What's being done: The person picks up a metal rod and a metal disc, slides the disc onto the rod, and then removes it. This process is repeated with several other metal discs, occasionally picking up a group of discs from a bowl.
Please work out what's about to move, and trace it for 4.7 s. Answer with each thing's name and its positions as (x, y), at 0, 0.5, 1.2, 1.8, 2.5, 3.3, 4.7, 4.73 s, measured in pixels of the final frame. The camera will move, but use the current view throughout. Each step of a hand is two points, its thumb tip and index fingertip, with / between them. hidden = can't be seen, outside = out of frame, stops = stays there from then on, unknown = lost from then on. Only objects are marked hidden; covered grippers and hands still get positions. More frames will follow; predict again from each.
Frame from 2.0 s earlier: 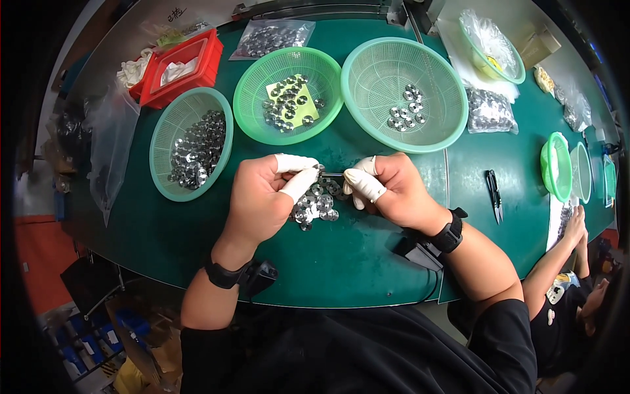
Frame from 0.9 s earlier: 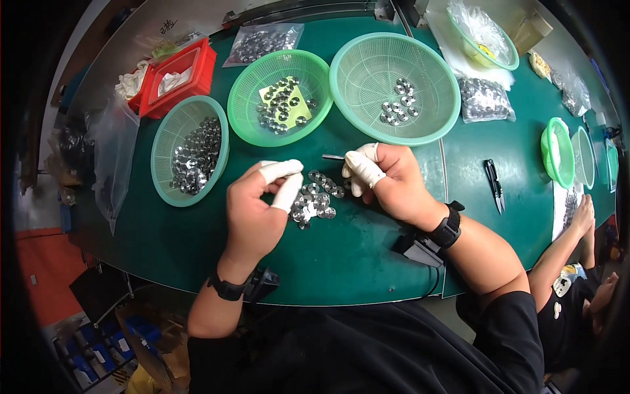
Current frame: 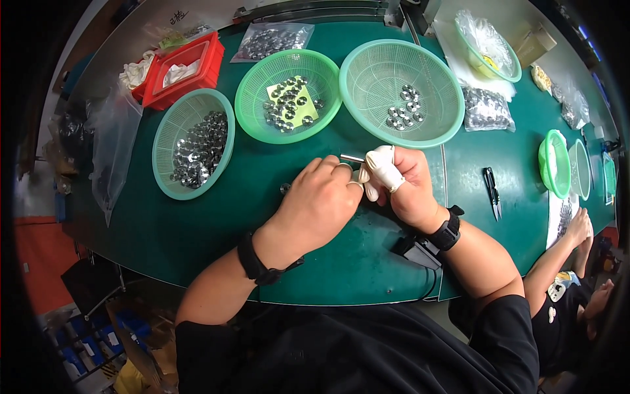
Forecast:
thin metal rod: (354, 159) (336, 163) (340, 164) (325, 173) (318, 171) (328, 183) (345, 183) (345, 183)
small metal disc: hidden (324, 159) (333, 162) (304, 171) (294, 167) (313, 187) (330, 183) (330, 183)
left hand: (345, 194)/(345, 191) (318, 161)/(319, 149) (317, 169)/(319, 149) (304, 175)/(299, 159) (293, 169)/(291, 157) (322, 192)/(301, 196) (336, 183)/(331, 181) (336, 183)/(330, 182)
right hand: (371, 158)/(365, 181) (350, 167)/(348, 182) (352, 167)/(350, 175) (337, 174)/(340, 194) (330, 173)/(337, 191) (337, 179)/(348, 204) (358, 178)/(365, 203) (358, 178)/(363, 203)

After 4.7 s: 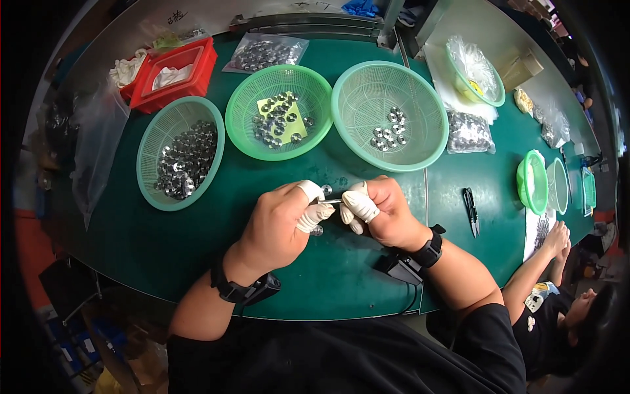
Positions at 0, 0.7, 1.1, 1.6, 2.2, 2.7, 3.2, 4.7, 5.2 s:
thin metal rod: (332, 202) (333, 204) (335, 203) (332, 211) (340, 197) (335, 191) (329, 192) (322, 187) (322, 201)
small metal disc: (318, 202) (330, 203) (336, 203) (338, 217) (326, 197) hidden hidden hidden hidden
small metal disc: hidden hidden hidden hidden hidden hidden hidden (310, 187) (305, 202)
left hand: (323, 202)/(318, 200) (331, 212)/(320, 210) (328, 204)/(333, 184) (318, 183)/(346, 201) (320, 200)/(327, 189) (286, 171)/(290, 154) (298, 225)/(311, 214) (308, 198)/(307, 184) (306, 212)/(309, 191)
right hand: (345, 198)/(349, 222) (342, 202)/(343, 220) (345, 203)/(363, 224) (348, 219)/(363, 229) (351, 197)/(367, 218) (354, 181)/(362, 213) (346, 184)/(354, 214) (336, 186)/(337, 209) (337, 198)/(341, 223)

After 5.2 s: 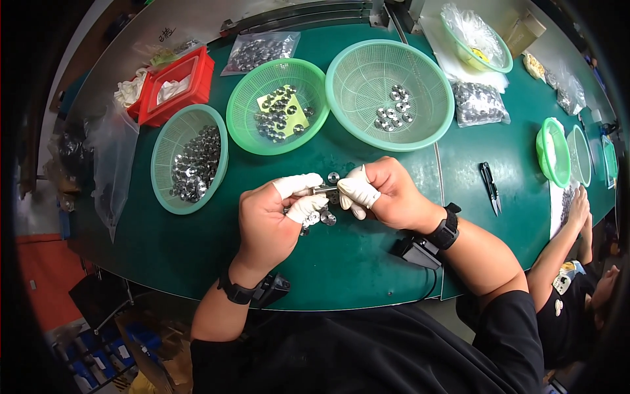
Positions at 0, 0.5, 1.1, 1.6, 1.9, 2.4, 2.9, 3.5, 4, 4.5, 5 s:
thin metal rod: (328, 189) (332, 188) (336, 186) (339, 189) (338, 189) (347, 195) (346, 202) (335, 210) (329, 200) (329, 202) (323, 187)
small metal disc: (313, 191) (321, 190) (325, 189) (324, 192) (327, 190) (330, 202) (329, 208) (328, 215) hidden hidden hidden
small metal disc: hidden hidden hidden hidden hidden hidden hidden hidden hidden (295, 205) (308, 187)
left hand: (315, 201)/(316, 180) (321, 196)/(323, 180) (329, 193)/(328, 177) (331, 196)/(330, 181) (330, 197)/(330, 181) (340, 207)/(328, 191) (344, 216)/(331, 209) (341, 218)/(331, 208) (268, 173)/(274, 172) (293, 205)/(294, 192) (302, 198)/(305, 187)
right hand: (342, 185)/(350, 210) (343, 188)/(351, 207) (348, 183)/(357, 207) (351, 184)/(359, 208) (349, 187)/(356, 207) (357, 182)/(367, 211) (348, 197)/(358, 216) (342, 199)/(361, 221) (345, 180)/(361, 208) (339, 187)/(356, 215) (338, 181)/(347, 207)

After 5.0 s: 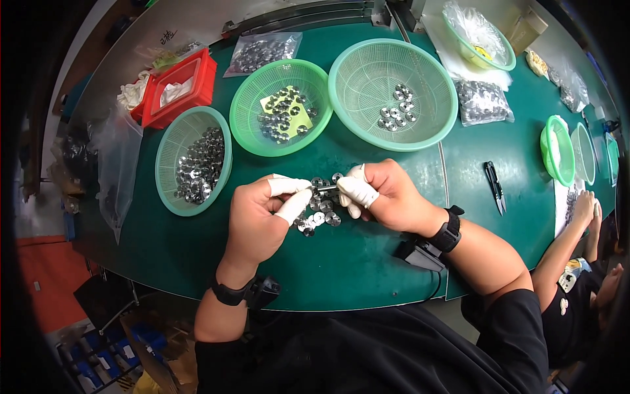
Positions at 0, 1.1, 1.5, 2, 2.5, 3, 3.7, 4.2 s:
thin metal rod: (327, 188) (327, 200) (325, 198) (326, 213) (320, 205) (330, 196) (344, 183) (331, 198)
small metal disc: (312, 188) (320, 196) (314, 200) (313, 215) (303, 203) hidden hidden hidden
left hand: (306, 199)/(309, 188) (320, 208)/(319, 189) (320, 207)/(321, 191) (330, 218)/(305, 216) (312, 201)/(300, 215) (346, 217)/(332, 206) (306, 202)/(298, 201) (285, 203)/(285, 184)
right hand: (342, 182)/(351, 208) (343, 198)/(354, 217) (342, 201)/(350, 212) (335, 201)/(346, 226) (330, 207)/(341, 217) (341, 211)/(353, 226) (353, 180)/(364, 208) (344, 187)/(363, 213)

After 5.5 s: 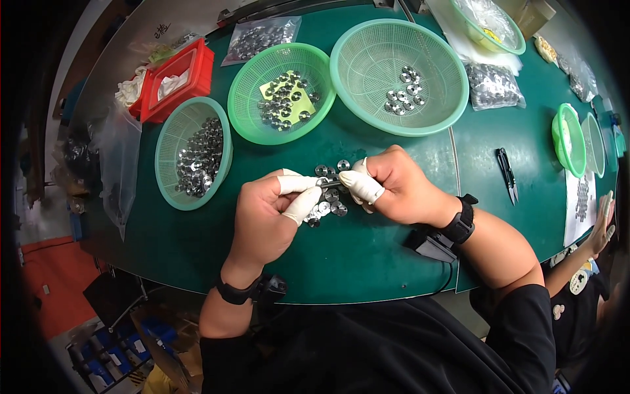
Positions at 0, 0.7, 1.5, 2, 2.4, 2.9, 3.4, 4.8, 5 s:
thin metal rod: (332, 184) (335, 182) (334, 188) (334, 176) (335, 170) (339, 197) (342, 188) (336, 193) (335, 196)
small metal disc: (321, 184) (322, 184) (321, 186) (323, 176) (325, 170) (325, 201) hidden (321, 195) (321, 199)
left hand: (315, 194)/(320, 186) (320, 195)/(319, 181) (317, 193)/(327, 178) (319, 195)/(329, 174) (334, 196)/(340, 177) (338, 204)/(328, 193) (337, 194)/(337, 205) (345, 207)/(332, 197) (345, 209)/(331, 201)
right hand: (347, 180)/(367, 200) (348, 173)/(366, 199) (347, 178)/(359, 208) (346, 168)/(363, 200) (350, 168)/(361, 193) (349, 184)/(368, 211) (352, 182)/(364, 205) (350, 186)/(365, 205) (350, 190)/(364, 206)

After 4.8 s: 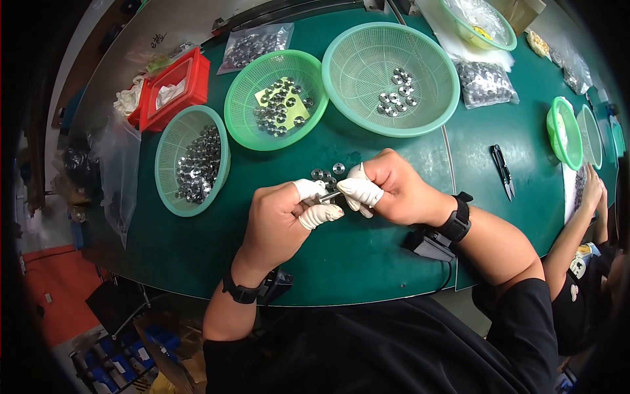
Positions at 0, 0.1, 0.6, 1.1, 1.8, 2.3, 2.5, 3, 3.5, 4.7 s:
thin metal rod: (331, 196) (330, 199) (332, 200) (329, 200) (345, 175) (336, 188) (335, 189) (332, 192) (332, 188) (337, 183)
small metal disc: hidden hidden hidden hidden hidden hidden (302, 203) (298, 203) (304, 193) (323, 188)
left hand: (340, 209)/(328, 201) (341, 211)/(327, 205) (344, 208)/(327, 205) (318, 195)/(336, 185) (307, 184)/(310, 179) (292, 198)/(289, 181) (296, 210)/(300, 195) (296, 209)/(296, 198) (298, 197)/(303, 188) (316, 185)/(325, 180)
right hand: (344, 189)/(360, 207) (344, 193)/(359, 208) (343, 196)/(358, 211) (344, 201)/(365, 209) (352, 184)/(375, 197) (348, 178)/(372, 200) (347, 180)/(368, 201) (344, 183)/(366, 201) (344, 180)/(363, 201) (347, 171)/(363, 200)

